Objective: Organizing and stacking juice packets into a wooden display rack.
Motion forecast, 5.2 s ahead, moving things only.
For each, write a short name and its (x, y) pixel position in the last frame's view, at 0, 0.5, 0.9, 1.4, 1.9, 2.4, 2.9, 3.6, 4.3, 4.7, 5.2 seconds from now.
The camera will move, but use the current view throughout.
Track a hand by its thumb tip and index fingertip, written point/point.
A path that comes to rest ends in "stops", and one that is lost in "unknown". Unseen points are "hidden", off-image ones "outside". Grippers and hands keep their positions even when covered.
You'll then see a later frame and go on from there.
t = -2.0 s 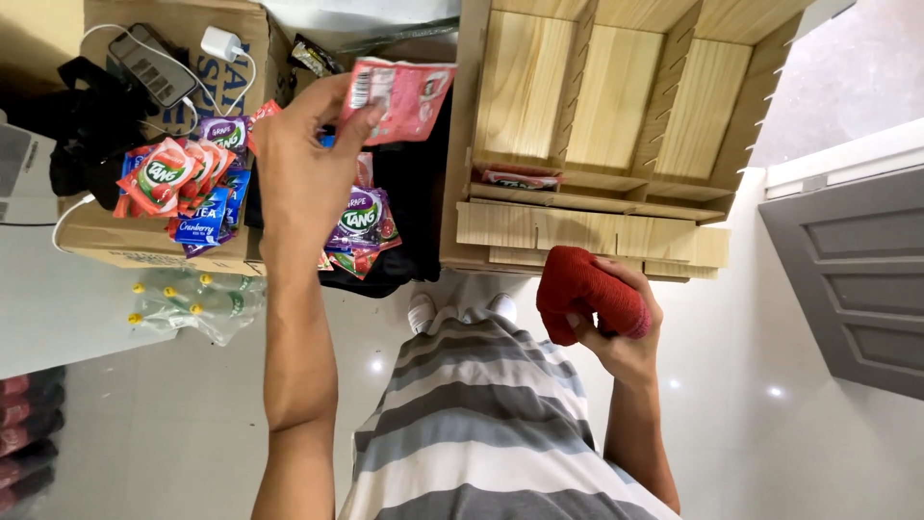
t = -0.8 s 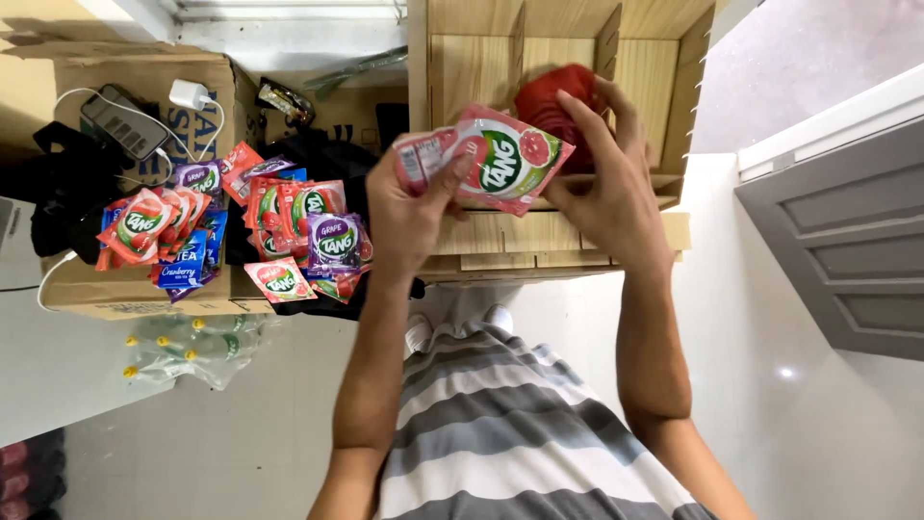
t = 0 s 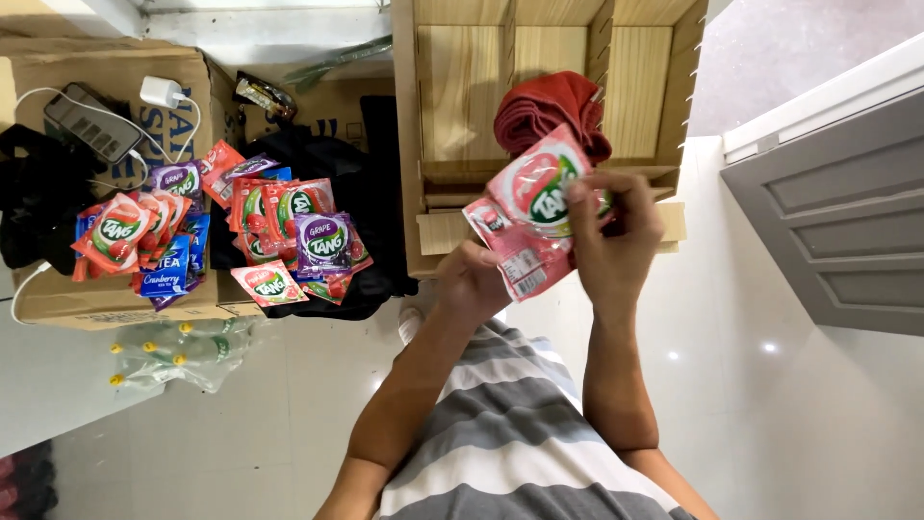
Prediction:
red cloth: (550, 113) (550, 113) (550, 113) (550, 113) (550, 113) (550, 113) (550, 113) (550, 113) (550, 113) (550, 113) (587, 173)
stack of pink Tang pomelo packets: (534, 209) (488, 231) (494, 242) (554, 222) (579, 235) (513, 232) (439, 237) (478, 171) (465, 191) stops
left hand: (490, 254)/(525, 190) (453, 213)/(481, 160) (441, 202)/(489, 182) (532, 236)/(546, 210) (557, 248)/(558, 214) (504, 241)/(497, 220) (436, 232)/(439, 205) (464, 187)/(453, 157) (444, 195)/(448, 168) (301, 235)/(289, 217) (251, 280)/(242, 268)
right hand: (574, 185)/(585, 187) (586, 227)/(653, 225) (488, 315)/(489, 257) (577, 204)/(616, 137) (627, 203)/(625, 171) (544, 233)/(557, 199) (525, 246)/(534, 237) (494, 185)/(514, 172) (493, 197)/(493, 173) (564, 151)/(610, 97) (617, 165)/(612, 141)

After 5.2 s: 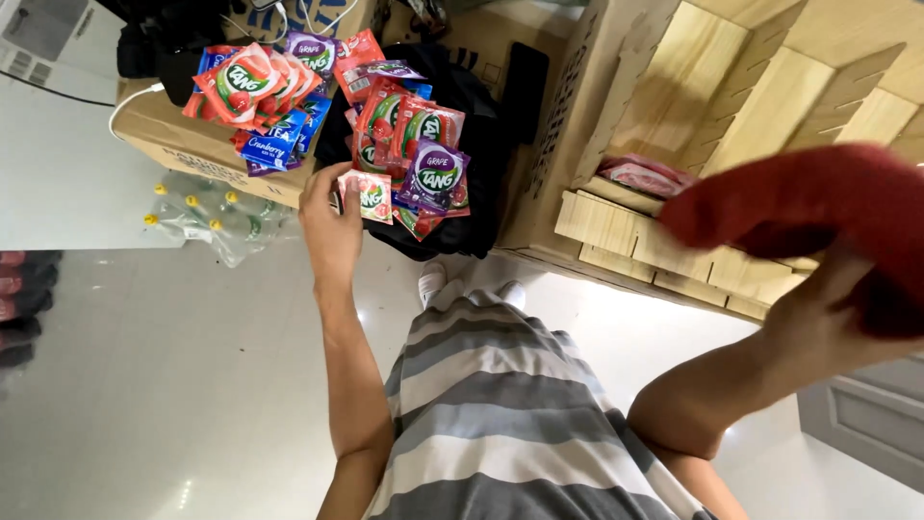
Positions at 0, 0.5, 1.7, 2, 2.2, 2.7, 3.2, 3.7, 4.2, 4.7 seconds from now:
red cloth: (816, 209) (439, 196) (451, 252) (472, 250) (490, 262) (694, 353) (824, 369) (900, 369) (817, 332) (673, 344)
pink Tang pomelo packets: (368, 195) (368, 195) (368, 195) (365, 203) (356, 200) (655, 303) (754, 400) (683, 363) (694, 358) (654, 275)
left hand: (354, 181)/(349, 166) (424, 188)/(419, 162) (436, 254)/(432, 213) (368, 201)/(341, 189) (358, 198)/(336, 195) (588, 362)/(661, 251) (744, 447)/(749, 308) (686, 365)/(693, 307) (663, 340)/(698, 280) (634, 320)/(651, 226)
right hand: (835, 212)/(847, 185) (453, 205)/(452, 173) (461, 244)/(481, 212) (496, 233)/(505, 201) (513, 245)/(523, 211) (605, 341)/(709, 344) (740, 342)/(825, 356) (846, 354)/(911, 331) (743, 310)/(826, 311) (605, 338)/(661, 326)

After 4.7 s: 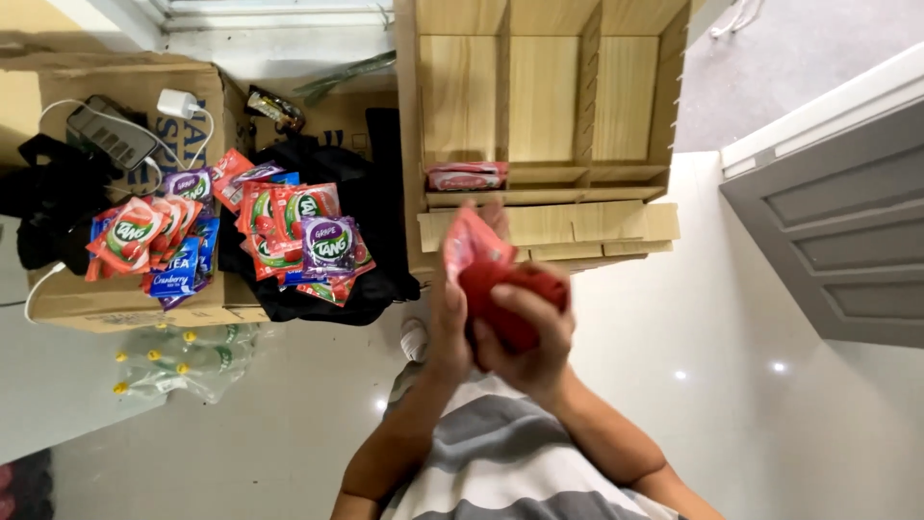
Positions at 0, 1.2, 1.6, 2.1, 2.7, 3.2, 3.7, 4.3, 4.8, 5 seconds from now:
red cloth: (517, 300) (377, 297) (405, 299) (439, 282) (467, 249) (409, 196) (311, 319) (313, 194) (329, 194) (329, 194)
pink Tang pomelo packets: (471, 248) (300, 220) (263, 202) (288, 245) (420, 299) (390, 292) (248, 304) (283, 269) (270, 223) (288, 237)
left hand: (453, 291)/(473, 211) (297, 211)/(277, 198) (249, 203)/(235, 196) (256, 238)/(257, 234) (382, 305)/(419, 264) (358, 296)/(374, 263) (257, 292)/(271, 281) (257, 262)/(264, 258) (247, 223)/(264, 223) (274, 236)/(270, 207)
right hand: (479, 320)/(503, 290) (352, 309)/(357, 266) (380, 311)/(389, 268) (416, 307)/(429, 255) (441, 273)/(473, 233) (366, 214)/(382, 188) (293, 334)/(295, 290) (299, 198)/(317, 146) (315, 262)/(304, 208) (435, 290)/(427, 272)

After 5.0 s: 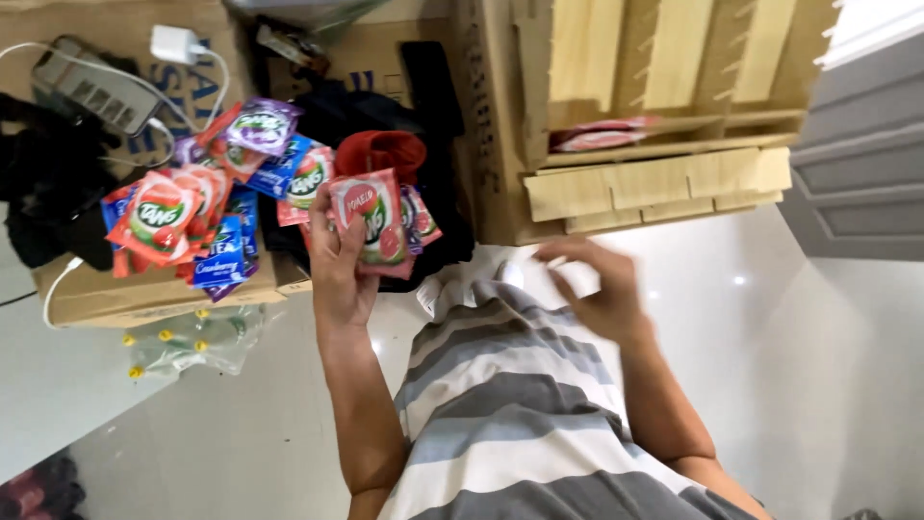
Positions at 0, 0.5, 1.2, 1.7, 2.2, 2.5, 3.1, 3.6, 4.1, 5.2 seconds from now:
pink Tang pomelo packets: (368, 220) (478, 184) (510, 169) (524, 150) (448, 183) (368, 211) (372, 163) (494, 19) (490, 84) (515, 86)
notched wooden divider slat: (657, 182) (632, 177) (634, 189) (641, 164) (589, 145) (530, 127) (593, 119) (689, 46) (664, 65) (667, 82)
notched wooden divider slat: hidden hidden hidden (674, 232) (667, 219) (658, 211) (670, 182) (686, 185) stops
left hand: (353, 220)/(332, 182) (494, 198)/(505, 190) (570, 199)/(525, 190) (568, 161)/(542, 157) (492, 194)/(471, 187) (412, 212)/(391, 209) (423, 177)/(407, 172) (555, 35)/(539, 23) (520, 92)/(515, 64) (528, 108)/(540, 78)
right hand: (550, 270)/(545, 251) (724, 159)/(768, 148) (712, 183)/(762, 149) (712, 160)/(775, 138) (726, 155)/(732, 157) (701, 171)/(717, 167) (760, 132)/(804, 117) (826, 43)/(846, 26) (784, 55)/(799, 49) (787, 76)/(801, 62)

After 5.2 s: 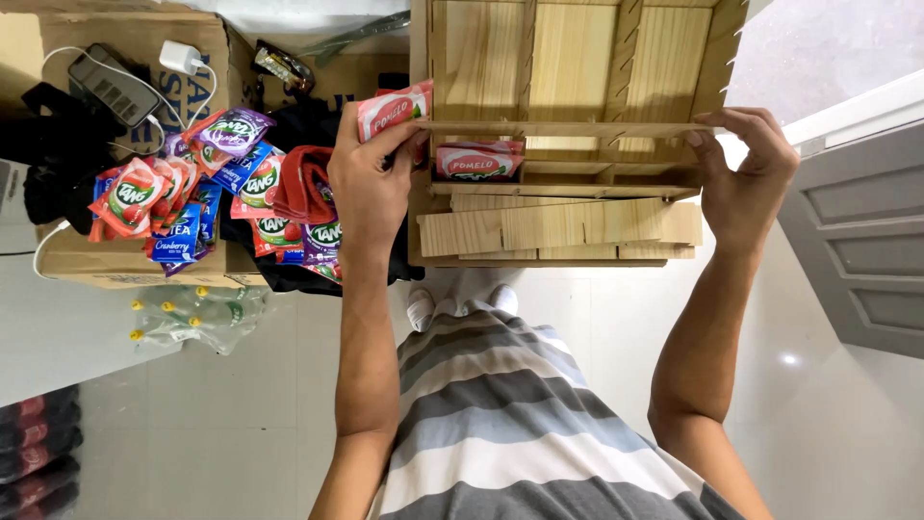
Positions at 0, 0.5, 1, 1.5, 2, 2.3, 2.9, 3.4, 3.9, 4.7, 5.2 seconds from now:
pink Tang pomelo packets: (394, 118) (389, 117) (377, 116) (392, 119) (384, 120) (332, 174) (381, 205) (319, 94) (372, 77) stops
notched wooden divider slat: (556, 227) (556, 227) (556, 227) (556, 227) (556, 227) (556, 226) (534, 234) (550, 106) (541, 92) (552, 92) (554, 94)
left hand: (413, 139)/(416, 114) (410, 138)/(409, 110) (428, 115)/(402, 119) (445, 127)/(415, 129) (432, 132)/(405, 127) (370, 175)/(366, 165) (427, 221)/(400, 210) (372, 97)/(357, 86) (415, 71)/(398, 88) (419, 78)/(396, 77) (420, 69)/(400, 85)
right hand: (689, 132)/(702, 119) (681, 137)/(693, 121) (702, 136)/(695, 123) (684, 147)/(684, 134) (680, 158)/(703, 121) (600, 238)/(598, 200) (590, 250)/(610, 217) (674, 114)/(662, 123) (620, 97)/(633, 87) (631, 98)/(623, 83) (627, 96)/(623, 86)

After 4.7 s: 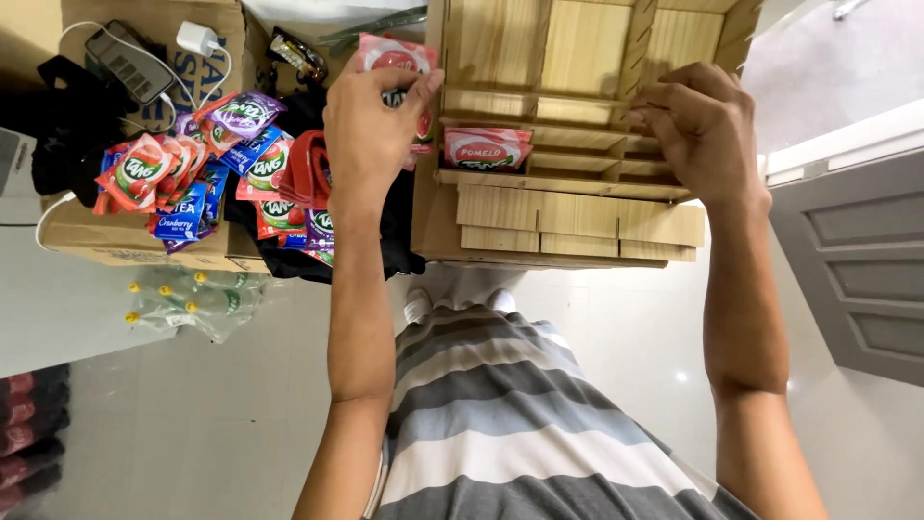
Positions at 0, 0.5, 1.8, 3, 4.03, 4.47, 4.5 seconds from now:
pink Tang pomelo packets: (397, 75) (400, 80) (399, 80) (425, 80) (367, 221) (331, 199) (328, 198)
notched wooden divider slat: (573, 98) (574, 101) (572, 101) (564, 127) stops
notched wooden divider slat: (579, 217) (579, 217) (579, 217) (579, 217) (579, 217) (543, 211) (540, 211)
left hand: (441, 79)/(418, 78) (443, 70)/(421, 86) (445, 85)/(419, 92) (468, 85)/(453, 74) (370, 211)/(348, 196) (330, 199)/(344, 193) (325, 198)/(340, 191)
right hand: (650, 108)/(644, 93) (646, 105)/(643, 96) (655, 137)/(659, 113) (839, 381)/(808, 396) (620, 251)/(652, 207) (627, 270)/(664, 242) (631, 269)/(666, 245)

